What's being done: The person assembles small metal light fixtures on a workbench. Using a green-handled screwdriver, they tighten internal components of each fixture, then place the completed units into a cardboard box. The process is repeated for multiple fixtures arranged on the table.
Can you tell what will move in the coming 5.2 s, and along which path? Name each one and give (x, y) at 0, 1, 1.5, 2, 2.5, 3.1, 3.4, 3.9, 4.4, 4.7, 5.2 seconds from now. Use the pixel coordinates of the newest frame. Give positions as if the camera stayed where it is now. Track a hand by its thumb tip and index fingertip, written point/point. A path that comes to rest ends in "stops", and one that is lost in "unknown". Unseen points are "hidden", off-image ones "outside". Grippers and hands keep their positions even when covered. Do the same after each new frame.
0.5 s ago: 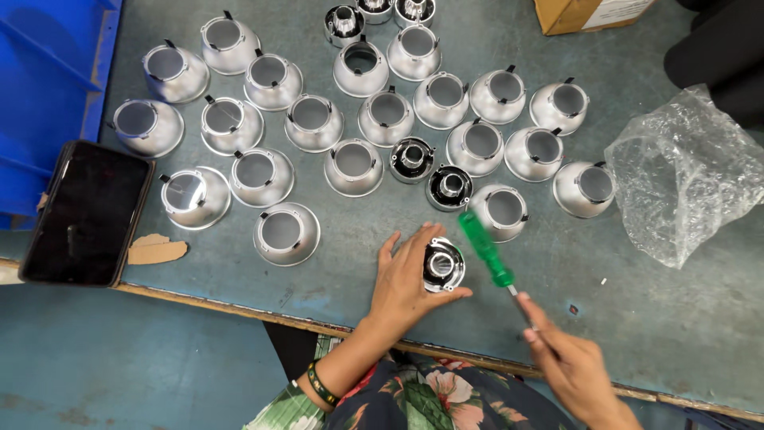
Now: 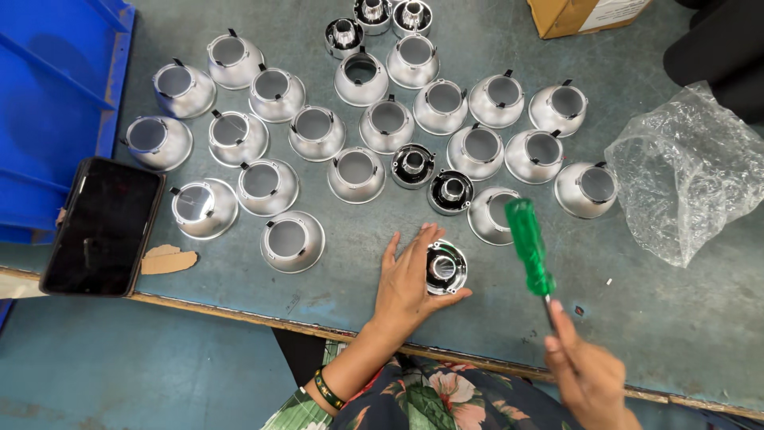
green-handled screwdriver: (540, 279) (418, 176) (479, 262) (535, 292) (487, 271) (532, 332) (493, 317) (465, 274) (455, 284) (487, 278) (453, 274)
chrome and black light fixture: (443, 268) (420, 253) (432, 258) (431, 261) (427, 258) (405, 256) (404, 256) (402, 276) stops
left hand: (467, 295)/(430, 228) (431, 291)/(393, 239) (452, 284)/(424, 225) (452, 286)/(420, 228) (448, 285)/(419, 228) (414, 292)/(399, 226) (411, 291)/(398, 226) (411, 336)/(396, 240) (402, 321)/(377, 231) (418, 308)/(372, 242) (420, 308)/(384, 248)
right hand: (540, 338)/(543, 305) (446, 221)/(426, 212) (511, 322)/(509, 283) (524, 335)/(529, 304) (503, 332)/(506, 295) (533, 358)/(535, 340) (518, 354)/(514, 325) (491, 328)/(480, 303) (489, 333)/(479, 308) (510, 330)/(504, 298) (496, 325)/(486, 292)

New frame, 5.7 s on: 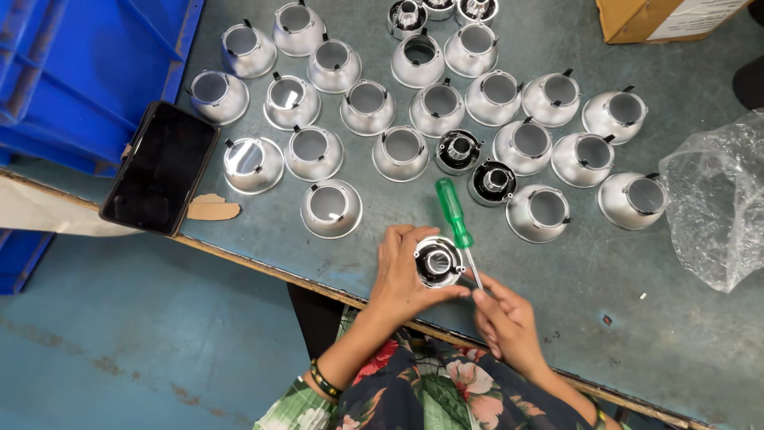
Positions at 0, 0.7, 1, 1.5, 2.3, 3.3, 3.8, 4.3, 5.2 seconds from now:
green-handled screwdriver: (463, 239) (504, 257) (507, 283) (508, 281) (492, 273) (507, 294) (516, 276) (553, 283) (501, 276)
chrome and black light fixture: (438, 263) (447, 261) (453, 265) (453, 266) (455, 262) (455, 259) (447, 261) (460, 257) (458, 256)
left hand: (462, 293)/(428, 227) (473, 288)/(441, 227) (474, 296)/(447, 229) (473, 292)/(446, 226) (475, 287)/(449, 224) (479, 285)/(448, 227) (466, 293)/(444, 225) (486, 283)/(452, 225) (484, 281)/(450, 226)
right hand: (481, 297)/(469, 273) (524, 316)/(520, 284) (525, 342)/(526, 310) (537, 338)/(542, 310) (510, 331)/(512, 298) (537, 350)/(538, 317) (539, 338)/(542, 307) (541, 337)/(551, 309) (521, 334)/(519, 302)

